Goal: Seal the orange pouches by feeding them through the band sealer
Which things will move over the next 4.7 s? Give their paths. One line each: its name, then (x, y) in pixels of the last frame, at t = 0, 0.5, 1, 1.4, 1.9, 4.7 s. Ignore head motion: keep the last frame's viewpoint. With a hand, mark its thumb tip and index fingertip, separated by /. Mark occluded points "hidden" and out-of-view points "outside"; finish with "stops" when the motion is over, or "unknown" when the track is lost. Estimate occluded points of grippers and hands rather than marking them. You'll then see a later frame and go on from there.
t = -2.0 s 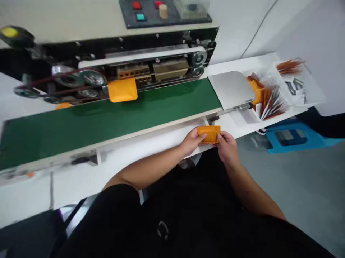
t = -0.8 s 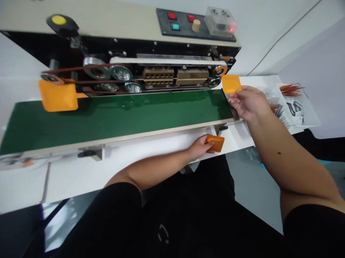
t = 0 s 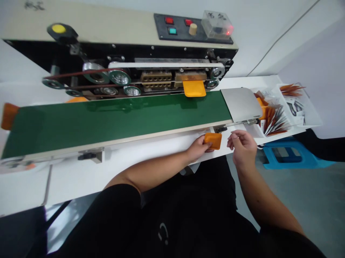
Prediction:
orange pouch: (213, 141) (215, 143) (244, 124) (241, 94) (228, 88) (68, 96)
left hand: (215, 142)/(213, 137) (218, 145)/(215, 140) (215, 140)/(217, 142) stops
right hand: (231, 134)/(232, 134) (217, 148)/(217, 147) (245, 130)/(246, 131) (244, 102)/(248, 103) (233, 93)/(237, 94) (292, 102)/(297, 102)

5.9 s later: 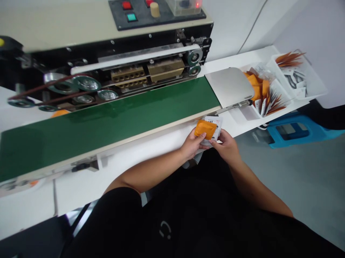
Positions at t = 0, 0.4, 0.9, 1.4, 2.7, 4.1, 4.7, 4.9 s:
orange pouch: (206, 130) (207, 132) (204, 130) (205, 131) (207, 133) (218, 133) (227, 108) (227, 92)
white printed pouch: (215, 128) (214, 140) (232, 134) (217, 73) (9, 134) stops
left hand: (208, 132)/(205, 127) (210, 135)/(208, 130) (206, 132)/(206, 127) (207, 133)/(207, 129) (211, 135)/(208, 129) stops
right hand: (208, 140)/(210, 131) (211, 143)/(207, 136) (233, 138)/(235, 136) (221, 76)/(226, 79) (213, 138)/(215, 135) (222, 132)/(225, 133) (227, 114)/(231, 107) (228, 99)/(234, 96)

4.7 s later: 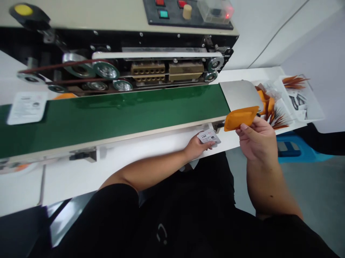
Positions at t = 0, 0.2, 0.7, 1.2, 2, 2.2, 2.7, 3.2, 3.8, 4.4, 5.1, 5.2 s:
orange pouch: (241, 118) (243, 103) (238, 83) (217, 78) (176, 83) (176, 83) (176, 83) (176, 83) (176, 83) (176, 83) hidden hidden
white printed pouch: (208, 136) (206, 136) (203, 137) (202, 136) (210, 139) (219, 138) (227, 135) (246, 111) (221, 85) (153, 86) stops
white printed pouch: hidden hidden hidden hidden hidden (207, 138) (206, 135) (208, 136) (208, 136) (209, 135) (235, 126) (243, 105)
right hand: (240, 124)/(245, 118) (243, 109)/(248, 107) (240, 86)/(246, 88) (220, 76)/(221, 79) (217, 141)/(217, 142) (222, 139)/(221, 141) (225, 138)/(227, 136) (244, 114)/(245, 109) (225, 84)/(225, 88) (222, 134)/(222, 132) (233, 129)/(234, 129) (242, 111)/(245, 110)

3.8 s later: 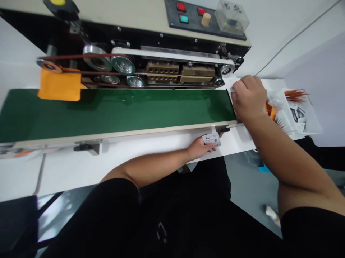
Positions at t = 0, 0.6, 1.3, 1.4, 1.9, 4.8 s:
white printed pouch: (233, 90) (172, 84) (172, 84) (172, 84) (172, 84) hidden
white printed pouch: (211, 139) (212, 138) (239, 131) (250, 112) (232, 85) (53, 87)
right hand: (232, 90)/(233, 94) (227, 138)/(226, 136) (238, 134)/(239, 134) (249, 117)/(251, 117) (232, 89)/(236, 87) (280, 116)/(285, 117)

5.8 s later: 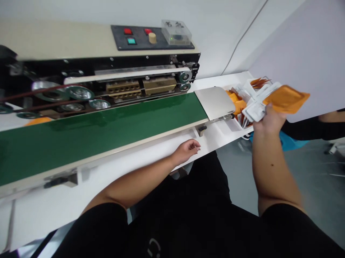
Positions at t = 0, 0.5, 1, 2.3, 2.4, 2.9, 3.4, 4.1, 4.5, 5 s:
bunch of orange and white pouches: (245, 117) (211, 145) (208, 144) (197, 142) (198, 142) (196, 144) (195, 142) stops
white printed pouch: hidden hidden hidden hidden hidden (201, 156) (202, 153) (206, 97) (187, 91) (163, 99)
left hand: (202, 149)/(198, 147) (202, 151)/(201, 143) (203, 150)/(198, 141) (191, 135)/(195, 137) (192, 136)/(194, 137) (197, 142)/(195, 139) (193, 139)/(191, 137) (193, 138)/(193, 136) stops

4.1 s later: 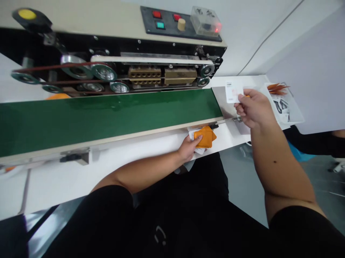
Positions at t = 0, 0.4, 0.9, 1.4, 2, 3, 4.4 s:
bunch of orange and white pouches: (204, 138) (204, 138) (205, 138) (219, 143) (225, 143) (239, 129) (237, 129)
white printed pouch: (234, 92) (212, 84) (191, 87) (191, 87) (191, 87) (191, 87) hidden
orange pouch: hidden hidden hidden hidden hidden (223, 96) (198, 86)
left hand: (204, 135)/(203, 134) (204, 135)/(203, 133) (205, 135)/(204, 132) (221, 144)/(209, 128) (218, 157)/(223, 149) (221, 99)/(218, 96) (228, 146)/(230, 142)
right hand: (234, 95)/(239, 94) (216, 86)/(221, 88) (235, 123)/(240, 121) (231, 139)/(216, 134) (226, 138)/(221, 135) (242, 128)/(242, 125) (239, 126)/(237, 124)

